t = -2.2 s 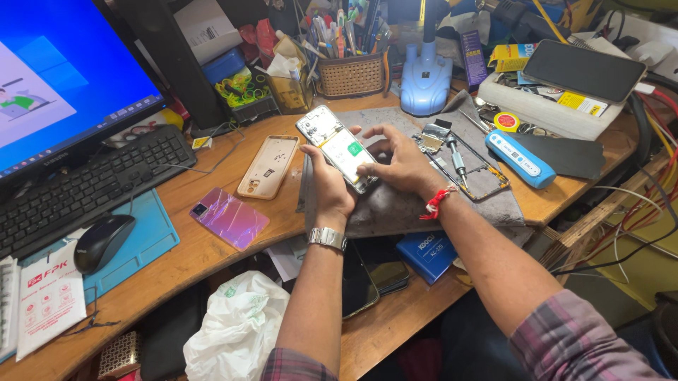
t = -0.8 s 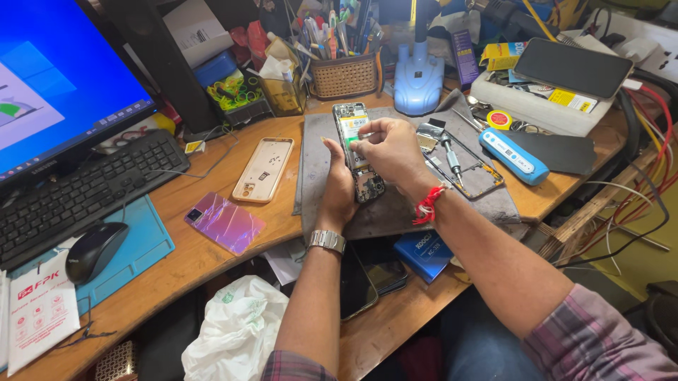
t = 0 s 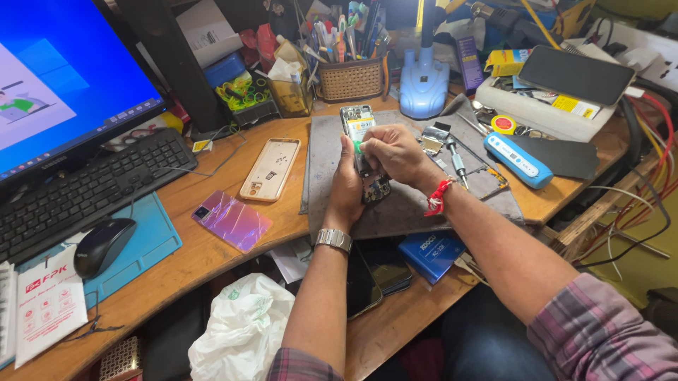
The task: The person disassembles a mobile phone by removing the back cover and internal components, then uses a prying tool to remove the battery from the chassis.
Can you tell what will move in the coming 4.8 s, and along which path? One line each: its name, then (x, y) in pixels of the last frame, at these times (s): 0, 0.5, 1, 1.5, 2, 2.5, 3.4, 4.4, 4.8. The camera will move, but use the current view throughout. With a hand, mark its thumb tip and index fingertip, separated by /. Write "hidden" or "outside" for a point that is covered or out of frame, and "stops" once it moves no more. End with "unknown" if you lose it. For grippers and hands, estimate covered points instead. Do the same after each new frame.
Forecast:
white phone battery with green tab: (361, 138) (362, 137) (355, 139) (356, 138) (357, 137) (357, 138) (355, 142) (411, 123) (421, 181)
left hand: (341, 132)/(377, 147) (341, 140)/(381, 139) (341, 140)/(374, 135) (342, 138)/(374, 138) (344, 136)/(376, 137) (344, 137)/(378, 140) (346, 142)/(378, 138) (319, 138)/(365, 130) (307, 141)/(367, 128)
right hand: (364, 145)/(366, 158) (359, 142)/(367, 148) (360, 140)/(366, 151) (362, 137)/(367, 148) (365, 136)/(371, 145) (367, 138)/(375, 146) (352, 140)/(374, 147) (423, 97)/(414, 111) (410, 150)/(425, 155)

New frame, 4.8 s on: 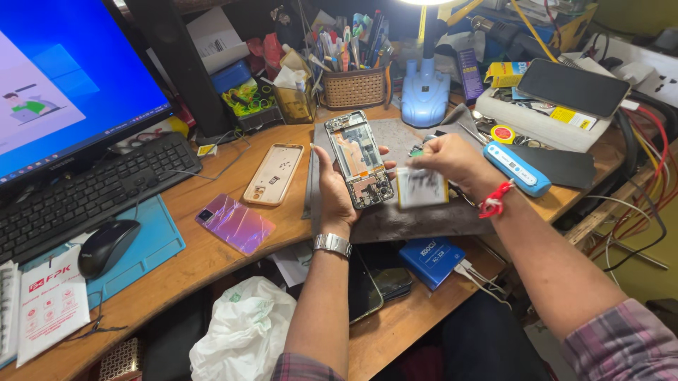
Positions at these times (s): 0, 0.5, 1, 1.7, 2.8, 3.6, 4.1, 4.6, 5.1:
phone chassis: (359, 160) (359, 159) (360, 160) (368, 162) (370, 187) (353, 173) (352, 178) (358, 178) (360, 182)
left hand: (310, 147)/(369, 136) (312, 149)/(369, 138) (313, 149)/(371, 138) (333, 148)/(373, 141) (341, 147)/(384, 146) (325, 147)/(349, 125) (327, 147)/(351, 129) stops
right hand: (411, 158)/(425, 163) (404, 146)/(407, 139) (413, 151)/(408, 143) (388, 158)/(394, 150) (367, 170)/(362, 164) (355, 169)/(360, 180) (361, 168)/(364, 178) (352, 205)/(370, 208) (373, 189)/(378, 201)

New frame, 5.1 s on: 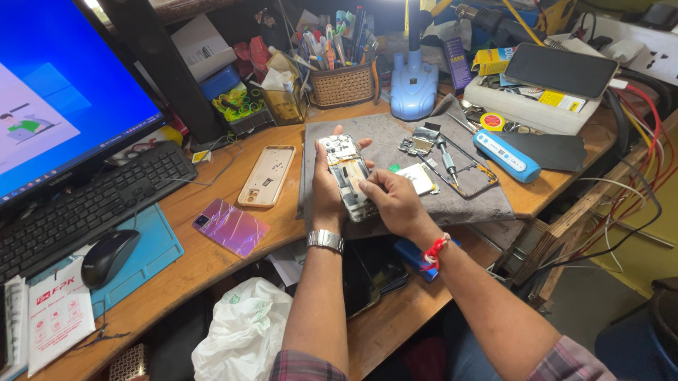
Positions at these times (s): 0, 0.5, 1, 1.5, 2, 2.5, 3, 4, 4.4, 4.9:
phone chassis: (349, 178) (354, 176) (356, 175) (356, 176) (363, 180) stops
left hand: (313, 144)/(341, 125) (316, 147)/(342, 126) (315, 145)/(347, 123) (314, 146)/(347, 123) (326, 142)/(358, 126) (332, 142)/(365, 129) (321, 143)/(357, 127) (314, 147)/(360, 128) (318, 147)/(362, 129) (329, 143)/(357, 127)
right hand: (361, 184)/(367, 195) (368, 182)/(375, 192) (356, 168)/(360, 173) (355, 171)/(361, 176) (366, 170)/(379, 152) (376, 173)/(380, 167) (379, 212)/(366, 195) (352, 168)/(356, 161) (356, 170)/(357, 167) (380, 204)/(384, 198)

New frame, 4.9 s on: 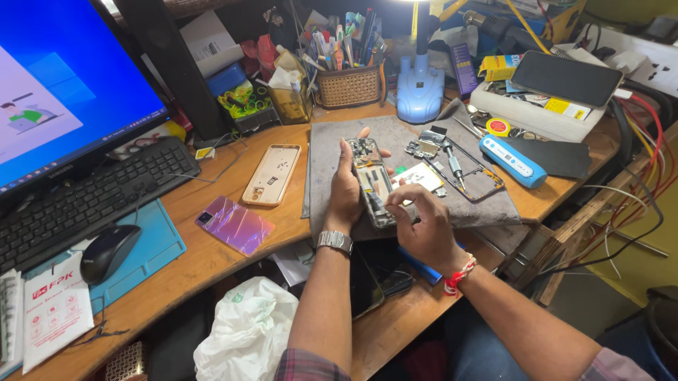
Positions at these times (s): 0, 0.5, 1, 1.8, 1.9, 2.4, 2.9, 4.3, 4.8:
phone chassis: (372, 182) (377, 180) (380, 186) (380, 159) (383, 158) (383, 155) (376, 172) (377, 158) (379, 157)
left hand: (339, 144)/(367, 129) (347, 144)/(362, 125) (377, 157)/(376, 133) (381, 161)/(359, 133) (392, 169)/(363, 127) (392, 171)/(362, 127) (389, 166)/(382, 148) (379, 166)/(345, 127) (383, 167)/(344, 124)
right hand: (390, 206)/(395, 201) (370, 230)/(380, 180) (381, 246)/(382, 191) (403, 185)/(391, 157) (406, 187)/(394, 158) (408, 188)/(395, 161) (394, 212)/(382, 180) (397, 199)/(387, 163) (400, 185)/(390, 164)

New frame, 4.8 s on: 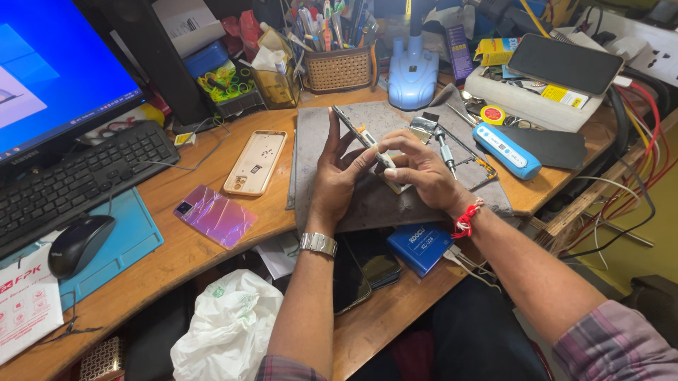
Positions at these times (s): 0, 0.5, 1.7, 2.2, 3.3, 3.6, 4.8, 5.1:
phone chassis: (367, 144) (366, 144) (390, 153) (391, 154) (422, 138) (430, 138) (436, 139) (452, 132)
yellow-backed display panel: hidden hidden (384, 153) (378, 151) (332, 150) (331, 150) (329, 149) (317, 147)
left hand: (371, 155)/(330, 108) (369, 159)/(329, 110) (390, 158)/(368, 106) (384, 159)/(361, 108) (330, 162)/(340, 149) (327, 161)/(332, 144) (320, 161)/(323, 147) (311, 161)/(310, 145)
right hand: (389, 174)/(378, 152) (390, 170)/(380, 151) (401, 166)/(387, 94) (399, 170)/(392, 94) (402, 174)/(416, 115) (411, 173)/(421, 115) (423, 166)/(430, 114) (436, 155)/(453, 107)

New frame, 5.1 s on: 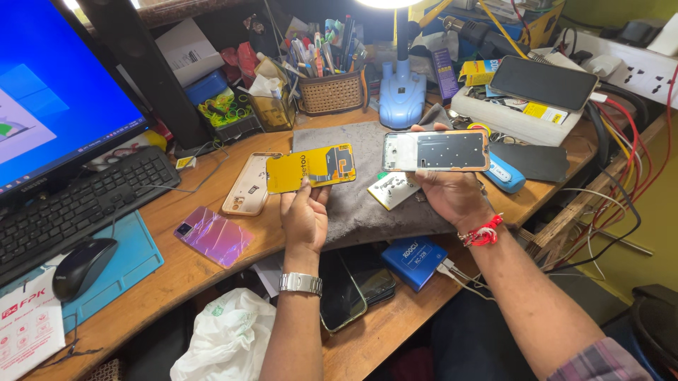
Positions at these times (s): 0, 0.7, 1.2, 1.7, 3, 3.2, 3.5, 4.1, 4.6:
phone chassis: (435, 150) (434, 151) (433, 153) (424, 158) (394, 213) (385, 237) (372, 228) (349, 175) (360, 185)
yellow-backed display panel: (310, 168) (304, 173) (272, 183) (156, 276) (144, 276) stops
blue electric glue-remover tool: (505, 175) (505, 175) (505, 175) (505, 175) (505, 175) (505, 175) (505, 175) (489, 152) (417, 293)
left hand: (304, 181)/(303, 166) (307, 185)/(294, 167) (269, 196)/(261, 178) (98, 301)/(133, 267) (328, 213)/(396, 227) (319, 218)/(395, 221) (317, 212)/(389, 206) (287, 160)/(354, 150) (294, 150)/(369, 156)
right hand: (421, 172)/(435, 127) (420, 177)/(431, 126) (423, 180)/(433, 128) (413, 180)/(423, 142) (427, 234)/(368, 193) (416, 260)/(359, 220) (420, 224)/(397, 200) (479, 161)/(487, 140) (411, 263)/(394, 274)

